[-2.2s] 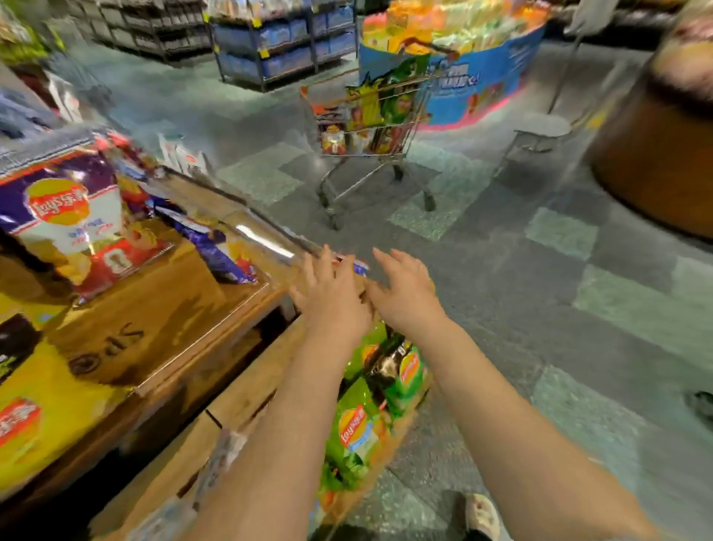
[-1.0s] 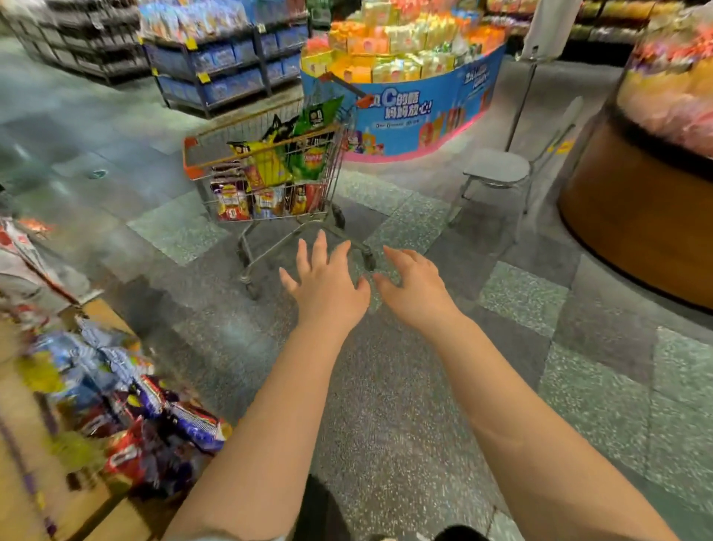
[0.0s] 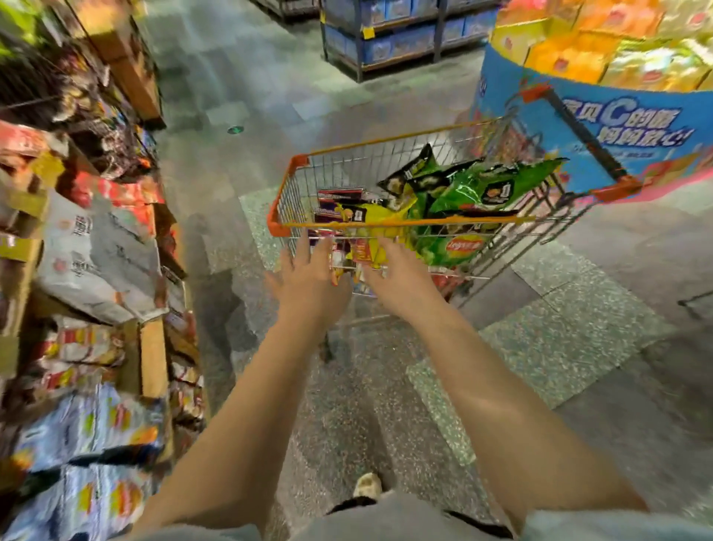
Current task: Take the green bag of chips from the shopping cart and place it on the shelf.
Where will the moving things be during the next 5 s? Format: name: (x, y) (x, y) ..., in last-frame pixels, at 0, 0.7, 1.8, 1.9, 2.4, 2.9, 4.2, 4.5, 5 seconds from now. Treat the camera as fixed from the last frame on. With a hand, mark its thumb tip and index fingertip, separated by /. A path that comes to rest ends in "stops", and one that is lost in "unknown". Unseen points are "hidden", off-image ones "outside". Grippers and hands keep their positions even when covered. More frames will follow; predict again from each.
yellow Lay's chip bag with black top: (377, 225) (377, 225) (377, 227) (377, 222) (368, 193) (346, 180) (372, 109) (368, 94) (378, 81)
left hand: (344, 269)/(324, 231) (357, 164)/(349, 145) (381, 209)/(366, 224) (381, 206)/(368, 219) (367, 187)/(363, 183) (342, 172)/(352, 160) (369, 160)/(361, 123) (377, 134)/(352, 107) (365, 100)/(366, 101)
right hand: (363, 264)/(378, 230) (382, 153)/(390, 141) (380, 210)/(396, 216) (378, 205)/(395, 213) (375, 180)/(389, 185) (380, 174)/(395, 149) (367, 129)/(378, 124) (377, 102)/(374, 115) (392, 99)/(408, 105)

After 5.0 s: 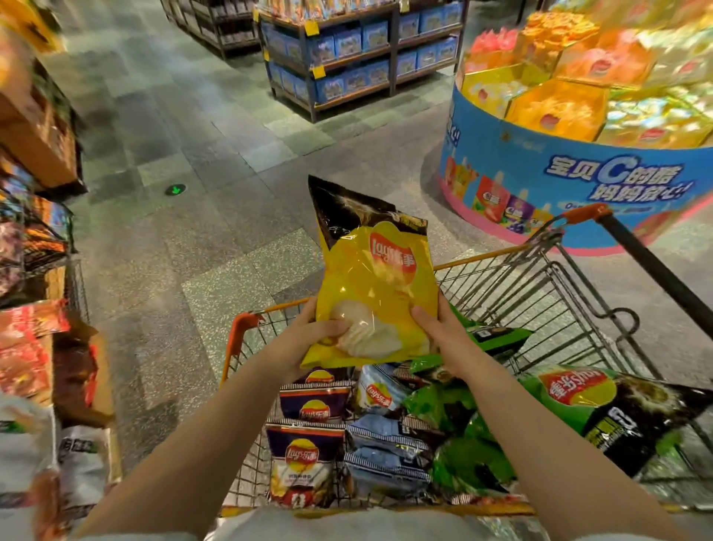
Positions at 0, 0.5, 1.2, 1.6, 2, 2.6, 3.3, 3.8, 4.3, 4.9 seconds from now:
yellow Lay's chip bag with black top: (373, 279) (425, 301) outside hidden hidden hidden hidden hidden hidden hidden
left hand: (359, 344)/(351, 297) (431, 360)/(373, 260) outside unknown
right hand: (402, 305)/(419, 280) (434, 343)/(500, 291) outside unknown

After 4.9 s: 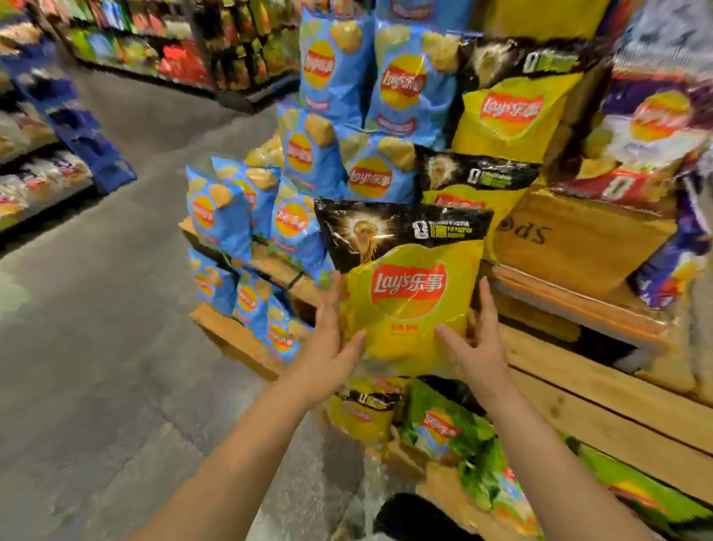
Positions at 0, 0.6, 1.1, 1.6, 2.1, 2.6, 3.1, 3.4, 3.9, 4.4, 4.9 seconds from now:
yellow Lay's chip bag with black top: (404, 288) (460, 259) (444, 283) (446, 278) (432, 274) (432, 274) hidden hidden hidden hidden hidden
left hand: (371, 326)/(339, 267) (430, 260)/(421, 208) (407, 273)/(410, 247) (414, 283)/(438, 253) (469, 302)/(488, 259) outside outside outside outside outside outside
right hand: (431, 322)/(478, 274) (463, 280)/(471, 271) (458, 300)/(456, 295) (446, 287)/(492, 271) (480, 302)/(512, 301) outside outside outside unknown

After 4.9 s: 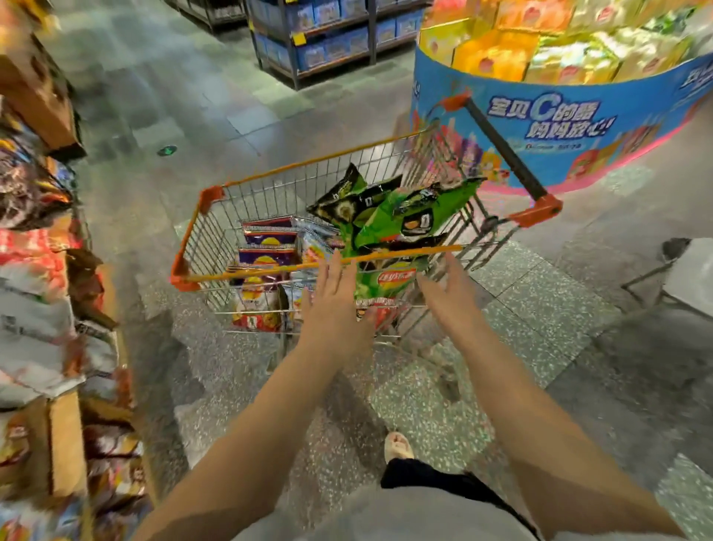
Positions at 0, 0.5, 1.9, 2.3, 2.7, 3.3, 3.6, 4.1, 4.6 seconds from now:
green Lay's chip bag with black top: (414, 212) (414, 212) (433, 207) (429, 210) (436, 184) (545, 344) outside hidden hidden
left hand: (374, 301)/(351, 251) (378, 197)/(365, 161) (405, 207)/(452, 177) (404, 196)/(443, 164) (411, 189)/(442, 128) (483, 351)/(549, 256) outside unknown
right hand: (416, 269)/(443, 245) (412, 179)/(453, 163) (419, 186)/(437, 176) (384, 215)/(431, 204) (367, 197)/(428, 183) (456, 349)/(579, 408) outside unknown

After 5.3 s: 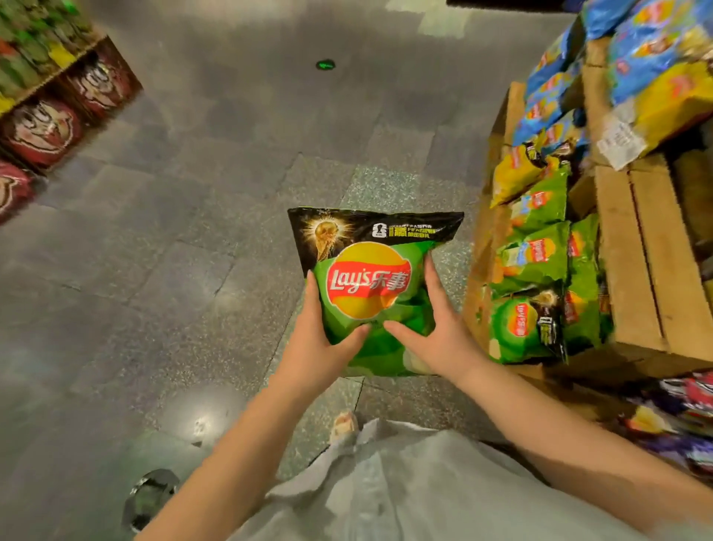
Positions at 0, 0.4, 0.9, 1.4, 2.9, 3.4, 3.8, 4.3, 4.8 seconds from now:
green Lay's chip bag with black top: (372, 288) (418, 180) (495, 87) (632, 69) outside outside stops
left hand: (367, 323)/(311, 262) (400, 181)/(381, 125) (478, 71)/(476, 21) (602, 22)/outside outside outside outside (709, 45)/outside (540, 125)/(606, 121)
right hand: (381, 323)/(425, 250) (413, 188)/(469, 136) (488, 70)/(553, 20) (604, 32)/outside outside outside outside (707, 52)/outside (526, 118)/(552, 140)

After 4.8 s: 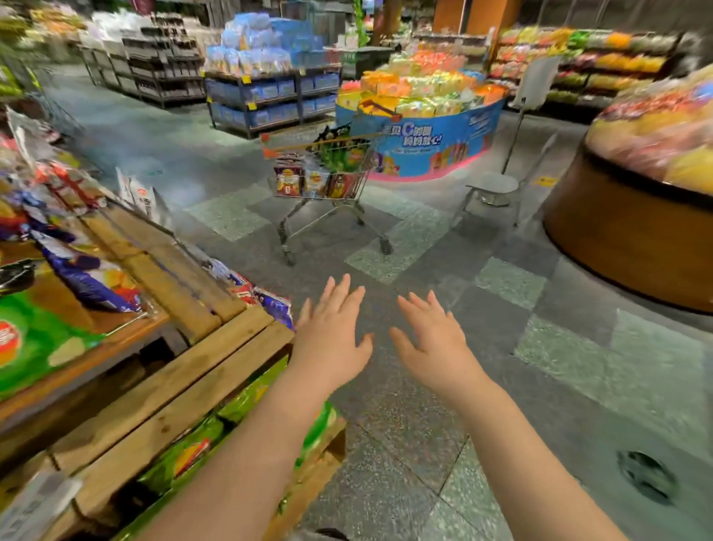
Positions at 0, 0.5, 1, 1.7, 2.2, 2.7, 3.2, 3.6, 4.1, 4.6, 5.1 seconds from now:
green Lay's chip bag with black top: hidden hidden hidden (340, 135) (340, 135) (340, 135) (336, 134) (334, 130) (335, 131) (333, 104) (332, 85)
left hand: (373, 324)/(361, 275) (432, 246)/(427, 211) (450, 182)/(443, 159) (397, 136)/(387, 120) (357, 115)/(349, 103) (347, 121)/(339, 110) (335, 140)/(328, 140) (335, 132)/(326, 121) (337, 139)/(325, 127) (338, 112)/(326, 96) (338, 98)/(331, 75)
right hand: (390, 323)/(396, 289) (448, 245)/(445, 220) (455, 172)/(451, 155) (397, 134)/(391, 125) (357, 115)/(356, 104) (351, 118)/(348, 106) (348, 137)/(348, 135) (341, 137)/(338, 128) (336, 137)/(338, 122) (337, 110)/(336, 91) (338, 94)/(328, 72)

